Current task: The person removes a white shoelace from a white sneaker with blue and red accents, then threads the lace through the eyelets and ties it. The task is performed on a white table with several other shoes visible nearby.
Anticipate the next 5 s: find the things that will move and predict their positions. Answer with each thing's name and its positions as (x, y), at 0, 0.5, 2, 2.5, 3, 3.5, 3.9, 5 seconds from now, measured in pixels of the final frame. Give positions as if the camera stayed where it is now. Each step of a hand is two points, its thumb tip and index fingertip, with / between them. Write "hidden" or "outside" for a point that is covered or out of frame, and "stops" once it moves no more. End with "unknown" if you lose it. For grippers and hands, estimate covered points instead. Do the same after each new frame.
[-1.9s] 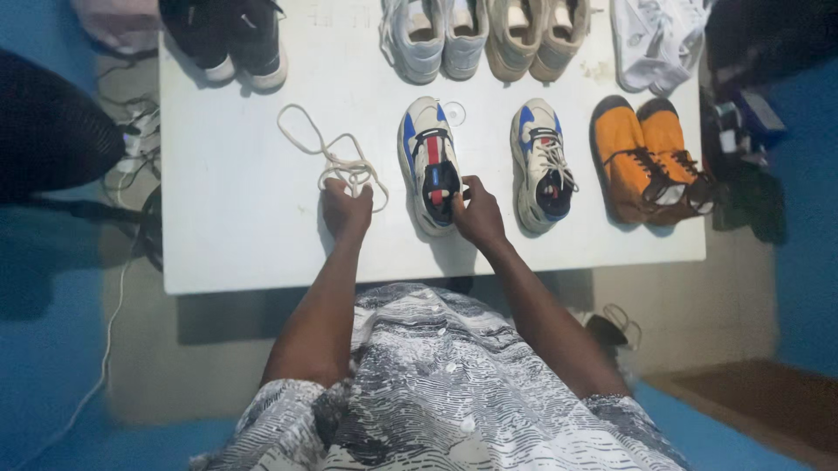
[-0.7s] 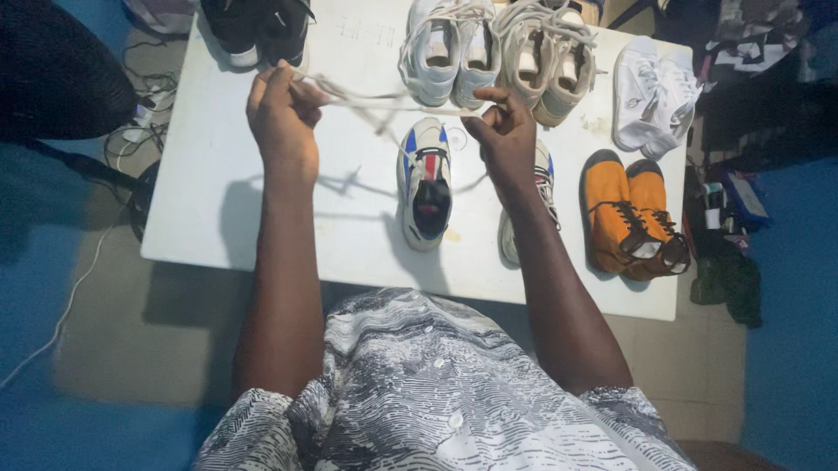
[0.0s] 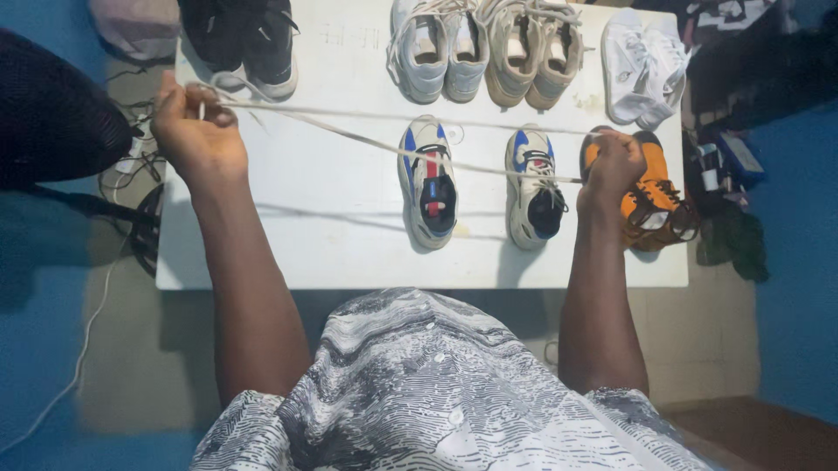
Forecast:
white shoelace: (393, 133) (395, 190) (429, 56) (415, 135) (437, 148) (475, 114) (450, 103) (456, 123)
white sneaker with blue and red accents: (427, 182) (427, 182) (427, 182) (427, 182) (427, 182) (427, 182) (427, 182) (442, 155)
left hand: (175, 88)/(169, 77) (326, 110)/(321, 87) unknown
right hand: (605, 132)/(607, 130) (508, 157)/(507, 156) (420, 102)/(418, 104) (434, 114)/(415, 128) (525, 91)/(504, 106) (605, 77)/(620, 75) (443, 131)/(439, 130) (470, 113)/(472, 106)

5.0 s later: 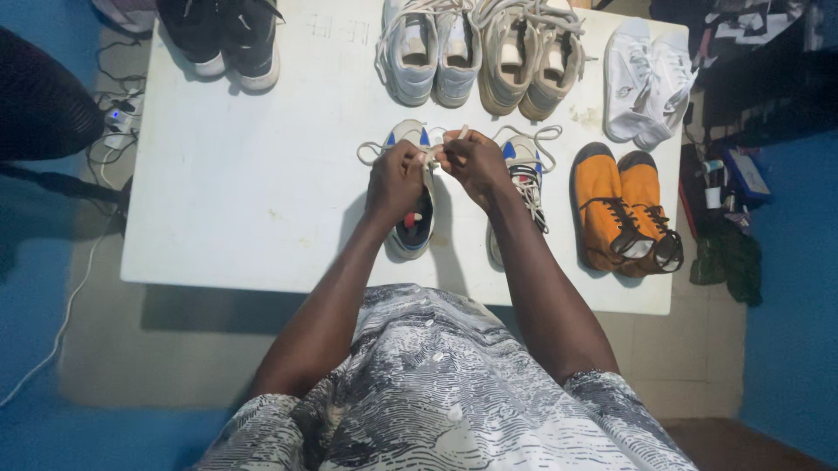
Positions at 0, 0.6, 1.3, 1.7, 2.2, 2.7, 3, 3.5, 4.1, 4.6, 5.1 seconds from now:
white shoelace: (435, 152) (437, 149) (456, 153) (479, 150) (477, 144) (487, 146) (474, 148) (457, 150) (438, 164) (425, 165) (404, 158)
white sneaker with blue and red accents: (411, 191) (410, 186) (404, 190) (415, 189) (417, 183) (423, 179) (418, 179) (403, 188) (386, 208) (373, 202) (374, 189)
left hand: (422, 155)/(419, 158) (407, 180)/(387, 167) (394, 188)/(384, 178) (407, 178)/(403, 170) (410, 180)/(412, 171) (412, 178)/(412, 173) (406, 173)/(407, 162) (384, 174)/(389, 161) (368, 188)/(378, 178) (361, 181)/(370, 180) (354, 171)/(362, 170)
right hand: (450, 141)/(454, 134) (464, 131)/(465, 133) (431, 153)/(435, 154) (423, 164)/(425, 158) (423, 174)/(419, 158) (424, 177)/(419, 161) (414, 174)/(413, 163) (402, 178)/(404, 168) (379, 185)/(390, 178) (370, 182)/(377, 182) (365, 219)/(378, 218)

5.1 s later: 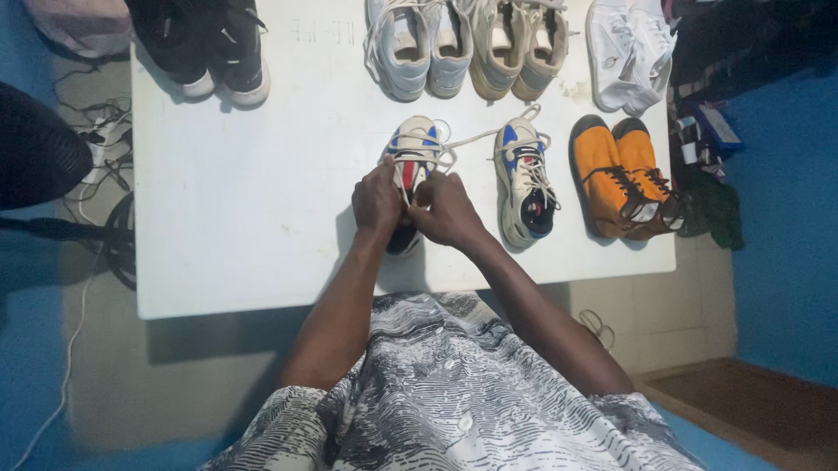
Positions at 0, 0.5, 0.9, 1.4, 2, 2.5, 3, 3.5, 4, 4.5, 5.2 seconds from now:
white shoelace: (443, 149) (368, 148) (373, 141) (365, 149) (372, 148) (389, 143) (351, 124) (376, 86) (403, 111) (393, 119) (393, 119)
white sneaker with blue and red accents: (410, 183) (359, 173) (356, 167) (386, 175) (400, 183) (385, 178) (367, 178) stops
left hand: (387, 166)/(392, 164) (344, 164)/(344, 165) (343, 143)/(350, 153) (252, 127)/(266, 139) (305, 140)/(308, 137) (370, 163)/(365, 157) (394, 120)/(401, 116) (330, 29)/(356, 28) (390, 136)/(397, 157) (371, 47)/(397, 63) (360, 172)/(338, 160)
right hand: (408, 215)/(420, 213) (371, 295)/(372, 285) (347, 237)/(347, 239) (406, 152)/(405, 136) (386, 133)/(379, 132) (415, 151)/(415, 126) (386, 78)/(382, 72) (410, 120)/(402, 152) outside (387, 163)/(375, 159) (426, 149)/(421, 155)

